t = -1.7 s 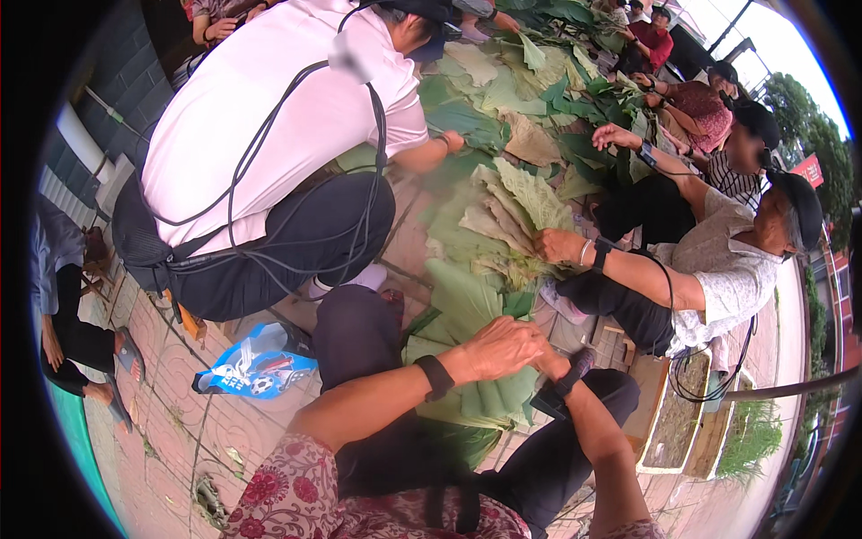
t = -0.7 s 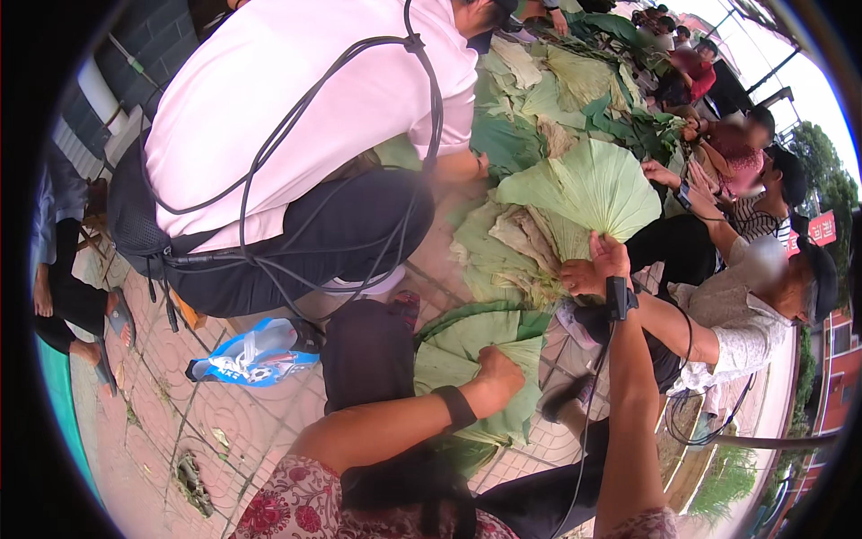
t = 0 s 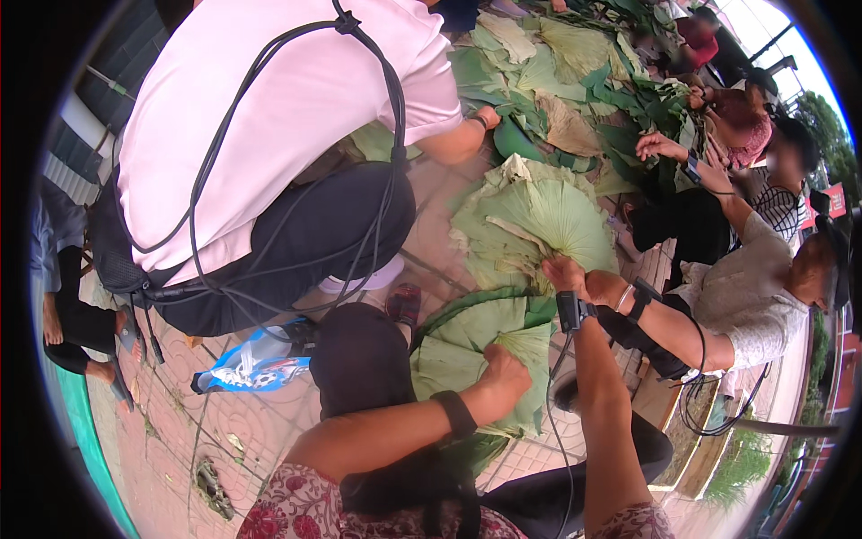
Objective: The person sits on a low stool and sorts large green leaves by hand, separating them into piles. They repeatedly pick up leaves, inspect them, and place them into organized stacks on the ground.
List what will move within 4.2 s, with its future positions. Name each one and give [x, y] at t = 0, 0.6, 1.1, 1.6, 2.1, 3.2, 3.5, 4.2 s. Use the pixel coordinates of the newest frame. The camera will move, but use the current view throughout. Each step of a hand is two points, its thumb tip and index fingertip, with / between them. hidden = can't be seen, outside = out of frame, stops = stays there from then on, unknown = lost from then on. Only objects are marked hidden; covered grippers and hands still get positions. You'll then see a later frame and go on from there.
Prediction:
left hand: [499, 388]/[503, 382] [492, 378]/[498, 376] [500, 378]/[510, 370] [502, 374]/[510, 364] [508, 371]/[515, 362] [512, 375]/[521, 363] [504, 376]/[511, 363] [500, 382]/[507, 376]
right hand: [559, 258]/[556, 253] [490, 394]/[489, 395] [483, 405]/[486, 406] [484, 406]/[487, 408] [483, 408]/[484, 409] [483, 402]/[484, 401] [497, 383]/[494, 382] [486, 402]/[483, 399]

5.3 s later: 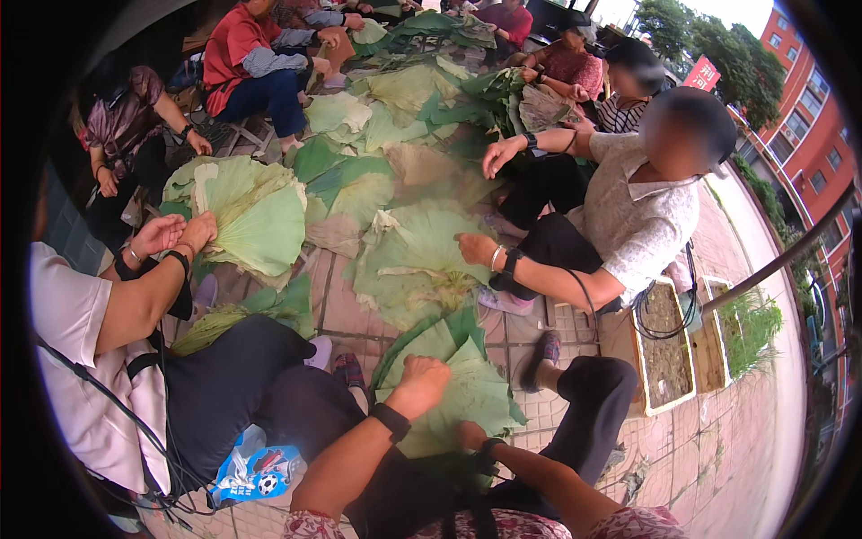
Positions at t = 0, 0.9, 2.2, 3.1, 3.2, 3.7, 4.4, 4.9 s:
folded green lotus leaf with pale underside: [458, 393] [466, 395] [495, 409] [434, 332] [430, 333] [394, 316] [430, 333] [484, 367]
left hand: [434, 381]/[440, 379] [426, 376]/[421, 371] [460, 397]/[459, 369] [377, 310]/[397, 307] [372, 312]/[395, 307] [366, 308]/[387, 304] [440, 316]/[449, 318] [475, 342]/[452, 324]
right hand: [458, 434]/[461, 432] [462, 440]/[466, 429] [482, 382]/[484, 380] [488, 349]/[471, 363] [483, 353]/[466, 370] [482, 346]/[467, 353] [480, 360]/[479, 349] [524, 341]/[504, 354]

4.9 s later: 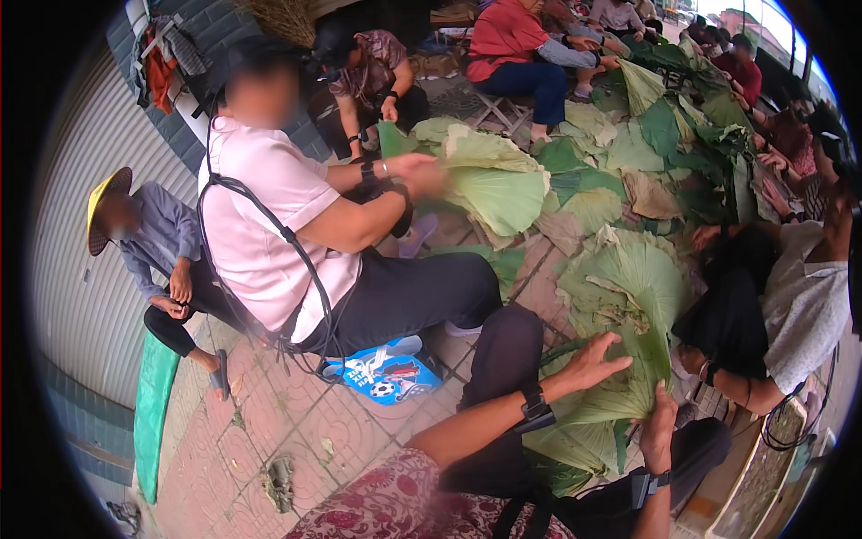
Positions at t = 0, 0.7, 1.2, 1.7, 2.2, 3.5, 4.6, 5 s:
folded green lotus leaf with pale underside: [626, 375] [636, 389] [618, 388] [632, 390] [644, 390] [662, 252] [632, 273] [632, 273]
left hand: [628, 360]/[617, 339] [638, 345]/[639, 355] [628, 343]/[626, 343] [623, 350]/[613, 353] [612, 348]/[605, 341] [621, 394]/[620, 389] [595, 427]/[600, 419] [595, 428]/[596, 423]
right hand: [663, 381]/[642, 386] [682, 382]/[660, 373] [660, 402]/[651, 394] [682, 403]/[675, 399] [695, 405]/[686, 400] [669, 292]/[665, 292] [591, 430]/[611, 421] [591, 422]/[605, 414]

